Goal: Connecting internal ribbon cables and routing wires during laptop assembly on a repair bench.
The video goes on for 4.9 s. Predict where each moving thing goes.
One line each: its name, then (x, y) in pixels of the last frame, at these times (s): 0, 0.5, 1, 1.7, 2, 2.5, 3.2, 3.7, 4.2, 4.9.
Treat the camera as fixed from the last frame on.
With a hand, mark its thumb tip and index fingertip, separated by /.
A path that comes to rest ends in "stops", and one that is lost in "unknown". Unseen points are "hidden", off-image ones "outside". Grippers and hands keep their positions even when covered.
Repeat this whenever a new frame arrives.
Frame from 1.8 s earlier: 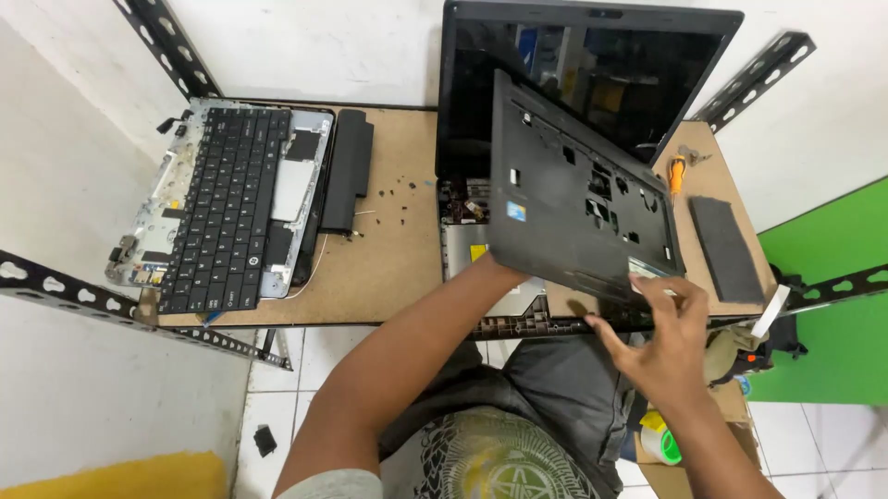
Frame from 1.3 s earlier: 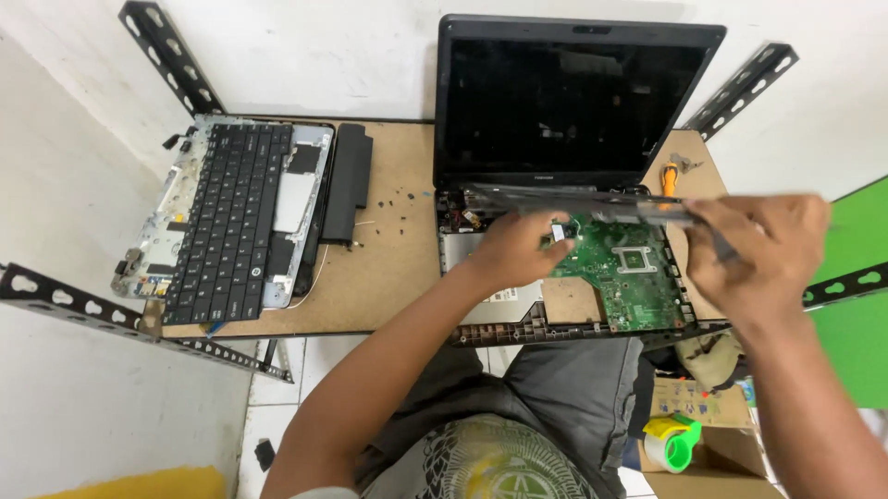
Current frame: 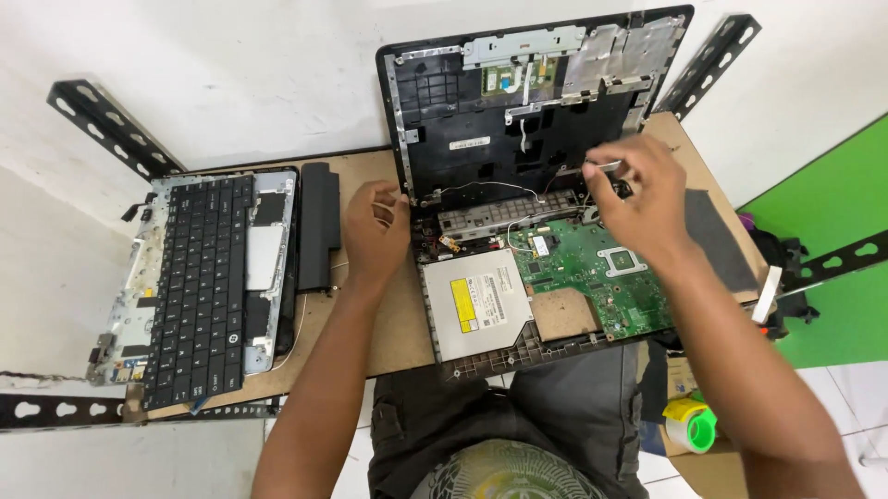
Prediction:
thin black tweezers: (608, 165) (532, 234) (473, 242) (477, 250) (484, 241) (495, 229) (492, 219) (492, 219) (497, 227) (498, 231)
cable with gold connector: (450, 245) (450, 245) (445, 241) (448, 247) (452, 246) (465, 231) (463, 226) (461, 228) (468, 232) (465, 241)
left hand: (398, 198)/(395, 187) (433, 238)/(435, 233) (435, 240)/(435, 237) (431, 242)/(438, 236) (437, 244)/(440, 238) (458, 224)/(471, 220) (459, 217)/(470, 205) (455, 221)/(466, 205) (459, 227)/(469, 208) (460, 242)/(469, 230)
right hand: (583, 166)/(585, 158) (518, 236)/(503, 229) (463, 248)/(453, 234) (470, 255)/(458, 248) (471, 241)/(463, 237) (480, 229)/(468, 228) (475, 223)/(464, 209) (474, 222)/(461, 209) (478, 230)/(468, 225) (484, 234)/(472, 232)

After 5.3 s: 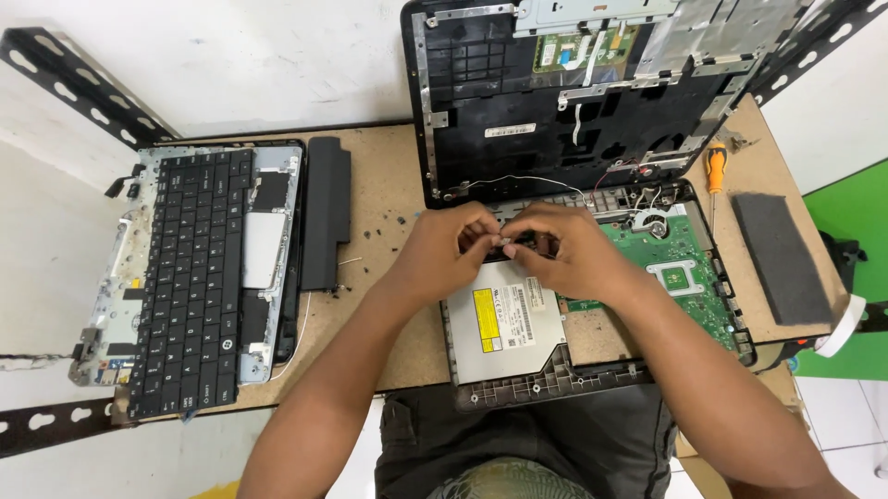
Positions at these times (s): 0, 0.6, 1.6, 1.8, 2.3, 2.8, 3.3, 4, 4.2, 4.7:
left hand: (493, 242)/(500, 235) (486, 225)/(492, 222) (473, 236)/(484, 227) (475, 238)/(486, 226) (487, 244)/(496, 245) (484, 254)/(488, 256) (478, 254)/(478, 260) (477, 252)/(478, 254) (478, 252)/(478, 255) (486, 252)/(482, 258)
right hand: (512, 248)/(497, 236) (508, 245)/(510, 222) (511, 255)/(504, 253) (511, 252)/(501, 250) (514, 250)/(506, 244) stops

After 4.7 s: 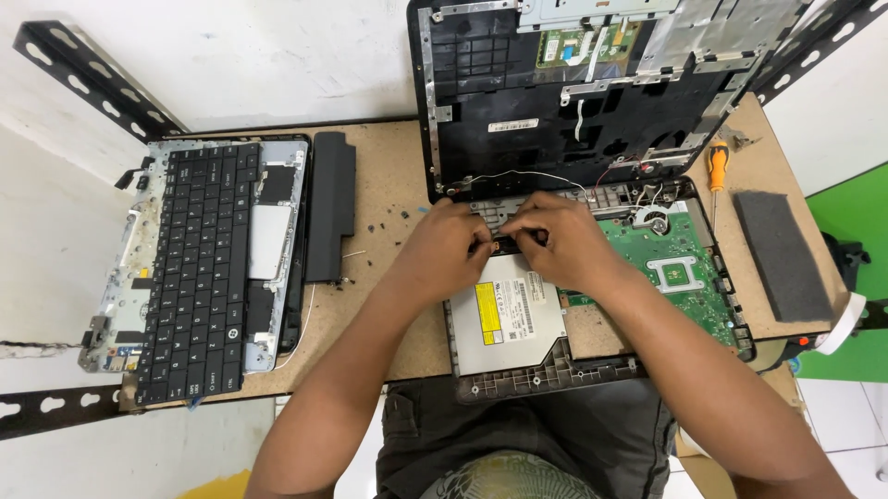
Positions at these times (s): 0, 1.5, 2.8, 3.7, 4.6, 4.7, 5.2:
left hand: (489, 245)/(485, 251) (494, 236)/(496, 234) (489, 244)/(497, 246) (473, 246)/(480, 246) (474, 246)/(482, 252) (474, 246)/(481, 254) (462, 215)/(481, 213)
right hand: (518, 231)/(505, 234) (528, 233)/(517, 230) (527, 240)/(516, 245) (530, 248)/(519, 250) (524, 248)/(506, 247) (523, 246)/(504, 243) (520, 236)/(508, 225)

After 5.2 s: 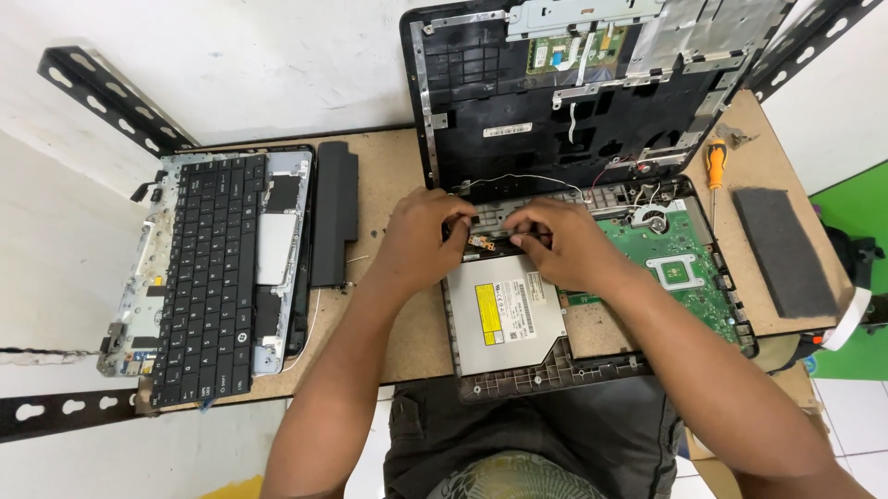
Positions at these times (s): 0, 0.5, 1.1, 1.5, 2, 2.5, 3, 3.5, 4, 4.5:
thin black tweezers: (530, 236) (531, 234) (529, 237) (532, 238) (531, 239) (529, 229) (529, 231) (534, 236) (536, 235) (578, 206)
cable with gold connector: (483, 243) (486, 226) (483, 237) (484, 235) (482, 230) (486, 214) (488, 218) (483, 227) stops
left hand: (461, 219)/(479, 217) (459, 213)/(481, 204) (481, 245)/(489, 197) (482, 243)/(488, 229) (473, 220)/(485, 212) (466, 205)/(480, 195) (459, 207)/(472, 202) (491, 238)/(490, 208) (489, 237)/(495, 218) (492, 231)/(496, 216)
right hand: (518, 238)/(506, 228) (524, 232)/(511, 226) (520, 234)/(511, 233) (517, 239)/(509, 234) (518, 239)/(510, 236) (526, 230)/(507, 217) (522, 237)/(507, 215) (522, 245)/(511, 231) (524, 239)/(515, 230) (555, 194)/(549, 175)

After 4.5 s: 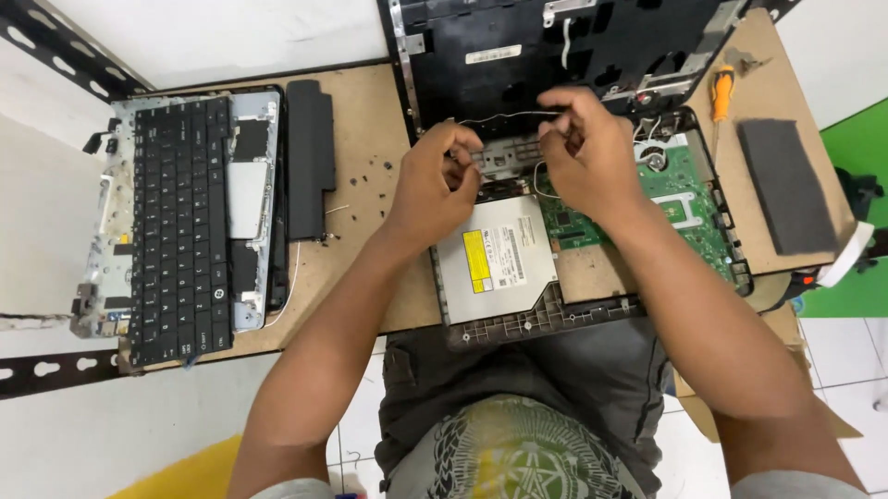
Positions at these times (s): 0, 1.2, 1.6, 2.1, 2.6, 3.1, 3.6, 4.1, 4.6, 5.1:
thin black tweezers: (570, 140) (549, 146) (547, 147) (535, 166) (526, 173) (533, 157) (537, 151) (543, 137) (545, 132) (545, 128)
cable with gold connector: (465, 164) (481, 168) (478, 173) (493, 170) (492, 177) (480, 173) stops
thin white wire: (516, 114) (505, 127) (504, 128) (513, 114) (513, 114) (496, 116) stops
left hand: (478, 171)/(482, 152) (480, 183)/(494, 166) (479, 179)/(481, 173) (479, 176)/(489, 175) (481, 171)/(486, 175) (480, 173)/(482, 169) (433, 129)/(408, 139) (443, 135)/(401, 126) (450, 123)/(399, 105) (450, 127)/(399, 107)
right hand: (546, 127)/(540, 105) (534, 139)/(518, 125) (530, 148)/(517, 133) (514, 168)/(498, 152) (508, 175)/(499, 170) (524, 145)/(507, 117) (528, 134)/(525, 120) (526, 130)/(521, 127) (524, 120)/(524, 123) (527, 116)/(523, 118)

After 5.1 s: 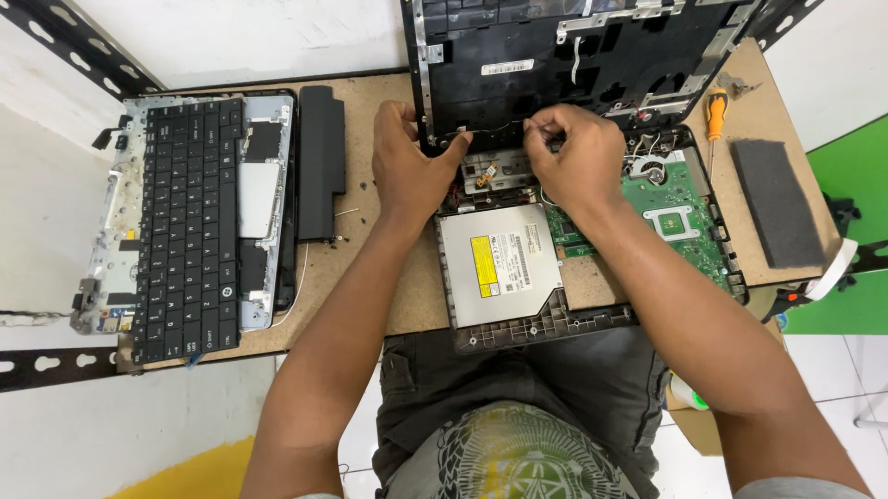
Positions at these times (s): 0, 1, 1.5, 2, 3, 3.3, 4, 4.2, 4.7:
thin black tweezers: (551, 139) (539, 135) (538, 138) (556, 151) (582, 164) (744, 136) (666, 154) (672, 151) (567, 170)
thin white wire: (501, 128) (498, 127) (497, 126) (502, 127) (524, 119) stops
left hand: (460, 134)/(412, 113) (462, 135)/(410, 115) (459, 135)/(409, 117) (460, 135)/(410, 116) (485, 182)/(482, 172) (490, 180)/(497, 169) (491, 168)/(501, 161) (492, 167)/(501, 161) (492, 171)/(507, 155)
right hand: (534, 127)/(530, 128) (529, 127)/(530, 125) (527, 121)/(529, 123) (544, 128)/(537, 130) (549, 149)/(535, 141) (709, 84)/(700, 78) (622, 108)/(616, 101) (630, 107)/(618, 99) (543, 172)/(525, 152)

